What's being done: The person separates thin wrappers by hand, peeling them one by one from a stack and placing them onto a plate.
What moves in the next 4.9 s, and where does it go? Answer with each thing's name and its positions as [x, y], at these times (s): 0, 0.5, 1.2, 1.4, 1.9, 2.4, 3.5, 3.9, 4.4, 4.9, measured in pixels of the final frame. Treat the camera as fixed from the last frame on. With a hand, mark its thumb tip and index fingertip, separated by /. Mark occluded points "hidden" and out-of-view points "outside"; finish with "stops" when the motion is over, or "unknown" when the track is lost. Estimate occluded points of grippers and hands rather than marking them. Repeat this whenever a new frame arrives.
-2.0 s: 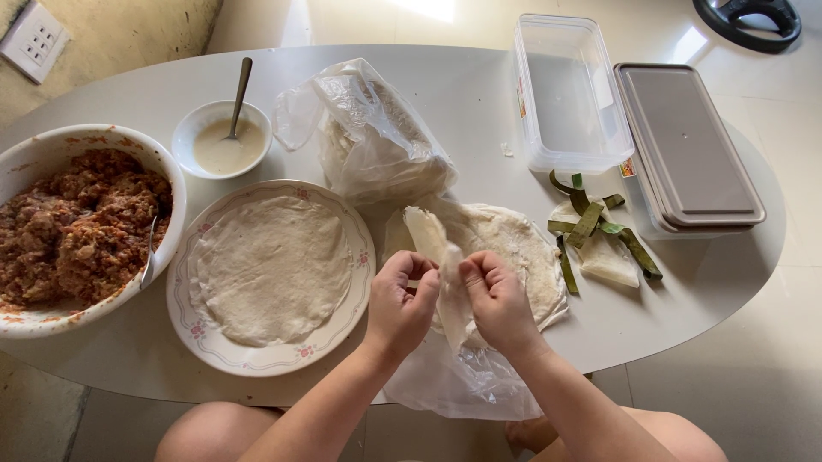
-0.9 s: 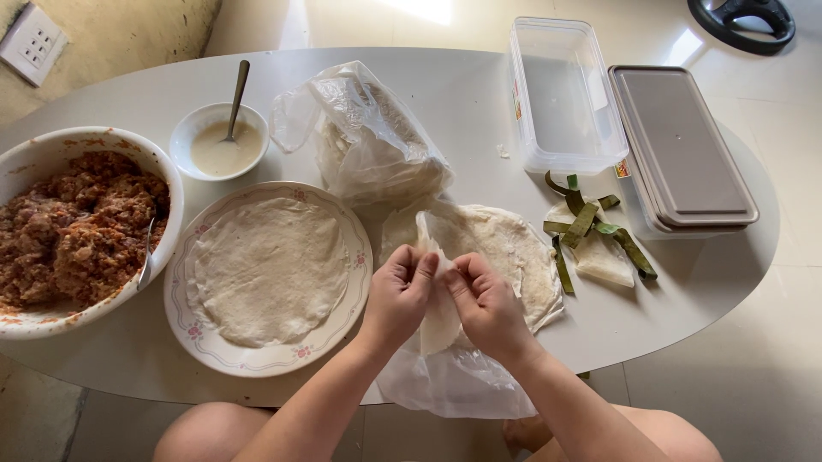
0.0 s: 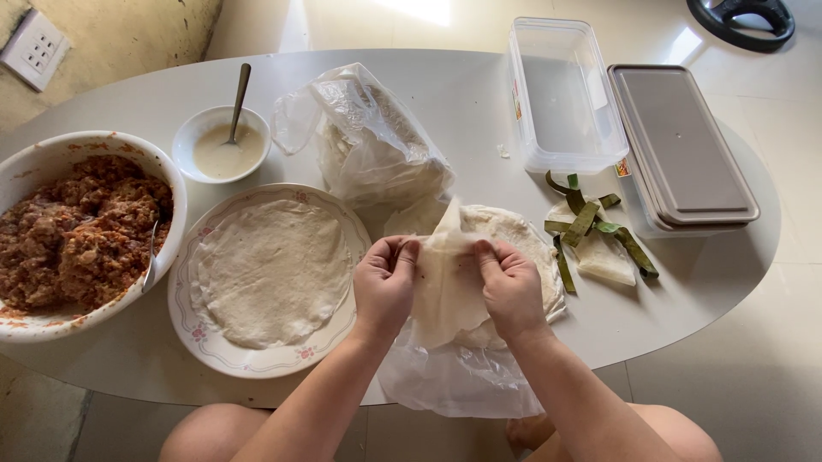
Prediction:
thin round pale wrapper: [442, 276] [438, 280] [450, 268] [463, 244] [465, 257] [448, 270] [443, 267] [444, 290] [445, 293] [448, 312]
thin round pale wrapper: [450, 276] [445, 280] [457, 268] [471, 241] [473, 257] [455, 270] [449, 264] [450, 290] [456, 295] [469, 316]
left hand: [416, 245]/[421, 247] [427, 245]/[426, 242] [459, 278]/[425, 227] [448, 270]/[403, 265] [423, 261]/[426, 256] [432, 278]/[440, 272] [443, 269]/[443, 244] [436, 269]/[443, 260] [438, 268]/[442, 277] [453, 278]/[454, 274]
right hand: [479, 245]/[462, 255] [460, 260]/[448, 270] [475, 245]/[495, 205] [517, 228]/[541, 190] [502, 286]/[523, 230] [470, 268]/[465, 270] [454, 270]/[452, 248] [459, 256]/[463, 253] stops

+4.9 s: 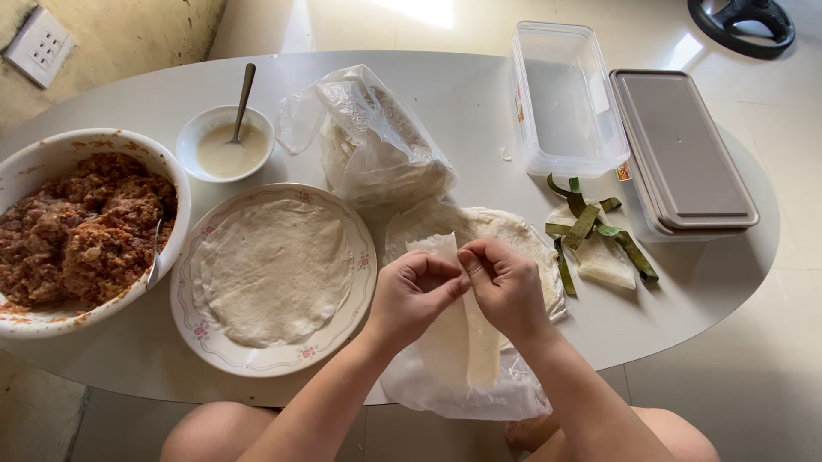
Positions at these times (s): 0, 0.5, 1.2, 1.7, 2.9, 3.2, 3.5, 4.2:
thin round pale wrapper: [452, 314] [452, 315] [425, 242] [435, 249] [427, 235] [427, 238] [422, 229] [413, 238]
thin round pale wrapper: [473, 318] [473, 315] [453, 245] [463, 253] [470, 238] [470, 240] [462, 233] [458, 235]
left hand: [457, 280]/[458, 276] [446, 275]/[452, 257] [441, 266]/[444, 258] [433, 268]/[428, 256] [440, 302]/[442, 257] [443, 308]/[442, 253] [446, 303]/[446, 249] [459, 302]/[440, 246]
right hand: [462, 257]/[462, 254] [462, 261]/[464, 240] [457, 269]/[451, 268] [463, 258]/[463, 237] [453, 282]/[481, 246] [457, 284]/[487, 253] [452, 276]/[478, 250] [463, 275]/[466, 253]

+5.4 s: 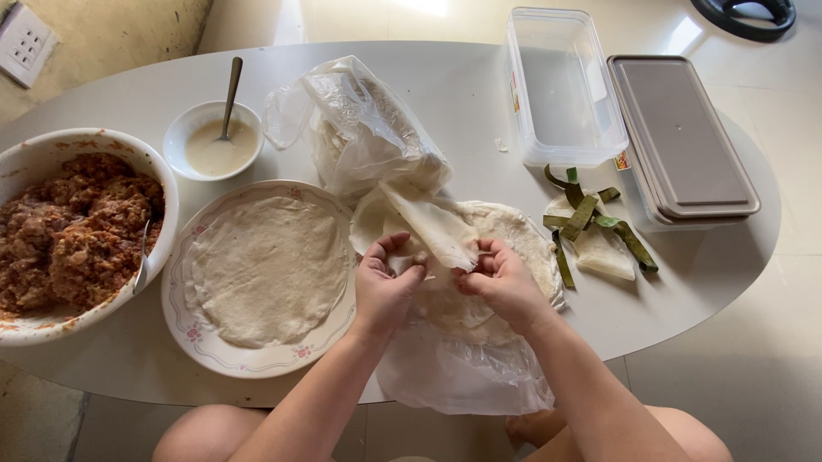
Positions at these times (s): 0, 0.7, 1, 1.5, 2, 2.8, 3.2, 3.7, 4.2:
thin round pale wrapper: [388, 228] [386, 232] [385, 229] [398, 233] [415, 251] [422, 245] [419, 258] [403, 264] [408, 275]
thin round pale wrapper: [438, 231] [437, 236] [434, 237] [435, 235] [453, 252] [454, 255] [473, 269] [471, 284] [487, 272]
left hand: [422, 264]/[410, 238] [430, 272]/[417, 239] [423, 268]/[409, 230] [440, 274]/[422, 237] [412, 271]/[423, 239] [435, 269]/[432, 238] [403, 274]/[408, 246] [413, 271]/[365, 229] [390, 255]/[388, 229]
right hand: [464, 275]/[468, 248] [455, 275]/[458, 256] [473, 264]/[472, 249] [442, 273]/[444, 244] [474, 257]/[471, 243] [484, 240]/[477, 236] [510, 237]/[505, 229] [465, 256]/[501, 225] [528, 216]/[521, 212]

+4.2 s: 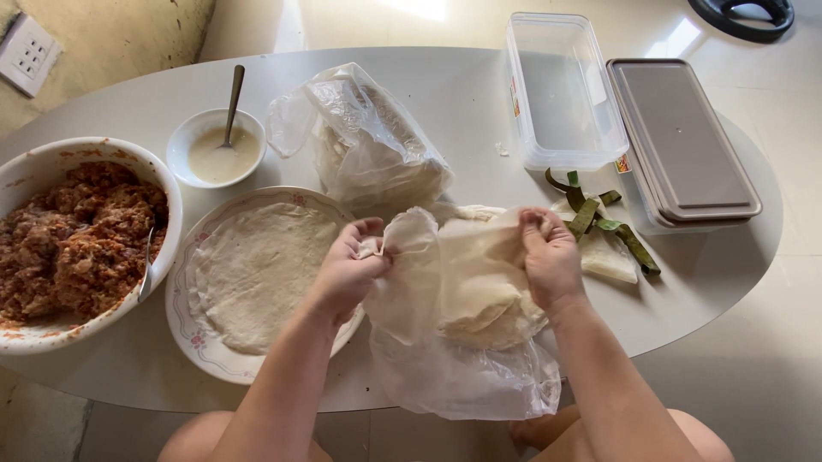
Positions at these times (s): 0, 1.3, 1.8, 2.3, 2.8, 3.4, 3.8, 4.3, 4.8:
thin round pale wrapper: [408, 276] [393, 294] [392, 288] [390, 288] [385, 300] [289, 280] [263, 273] stops
thin round pale wrapper: [485, 272] [469, 273] [491, 284] [443, 264] [432, 283] [432, 283] [432, 283] [458, 268] [476, 242]
left hand: [391, 257]/[388, 230] [406, 269]/[409, 257] [348, 253]/[343, 239] [349, 252]/[356, 250] [351, 271]/[355, 259] [295, 291]/[293, 263] [411, 290]/[406, 265] [402, 265]/[383, 231] [423, 261]/[421, 252]
right hand: [528, 217]/[521, 212] [496, 236]/[501, 246] [506, 235]/[507, 222] [422, 258]/[433, 224] [423, 284]/[441, 269] [348, 255]/[359, 218] [487, 256]/[488, 238] [497, 277]/[516, 249] [519, 218]/[519, 208]

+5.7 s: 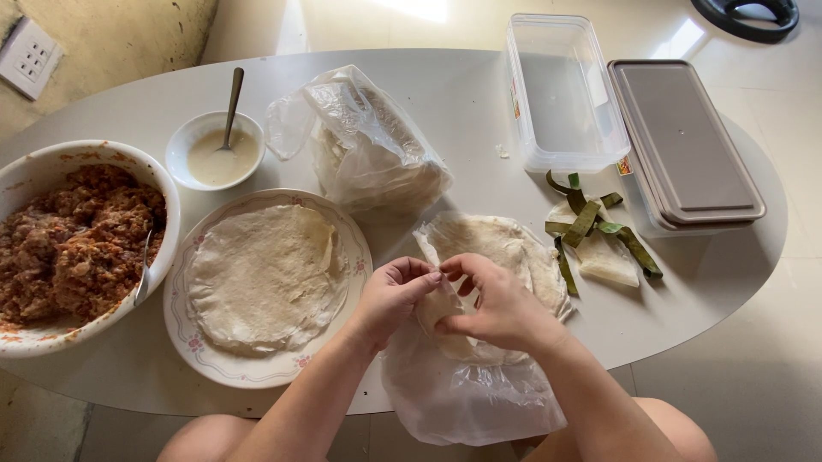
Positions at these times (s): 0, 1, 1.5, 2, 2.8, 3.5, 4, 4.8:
thin round pale wrapper: [443, 285] [440, 264] [445, 280] [468, 281] [438, 274] [432, 275] [425, 275] [432, 273]
left hand: [435, 276]/[436, 275] [444, 285]/[439, 255] [419, 274]/[418, 261] [434, 297]/[430, 266] [451, 281]/[444, 266] [443, 273]/[438, 279] [430, 261]/[430, 267] [430, 270]/[430, 282]
right hand: [437, 326]/[439, 276] [455, 261]/[450, 246] [456, 269]/[453, 255] [491, 255]/[496, 244] [456, 256]/[448, 257] [460, 253]/[444, 258] [443, 276]/[437, 263] [448, 265]/[446, 269]

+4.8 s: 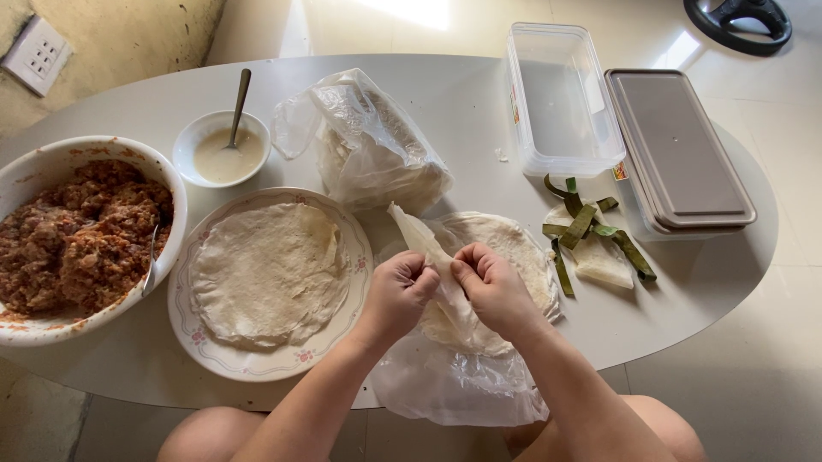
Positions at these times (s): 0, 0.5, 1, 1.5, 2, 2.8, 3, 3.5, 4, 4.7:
thin round pale wrapper: [439, 269] [434, 261] [459, 266] [434, 261] [426, 258] [429, 271] [431, 280] [434, 257] [420, 259] [421, 260]
left hand: [433, 271]/[433, 282] [440, 270]/[423, 266] [452, 288]/[448, 288] [448, 275]/[440, 260] [435, 273]/[414, 245] [413, 245]/[427, 255] [438, 266]/[434, 261] [447, 283]/[444, 264] [422, 277]/[433, 266] [409, 275]/[418, 254]
right hand: [451, 266]/[449, 270] [458, 258]/[464, 245] [457, 284]/[465, 278] [452, 271]/[451, 273] [444, 258]/[447, 260] [448, 255]/[442, 254] [443, 269]/[436, 252] [462, 249]/[461, 232] [451, 276]/[451, 267] [436, 298]/[431, 293]

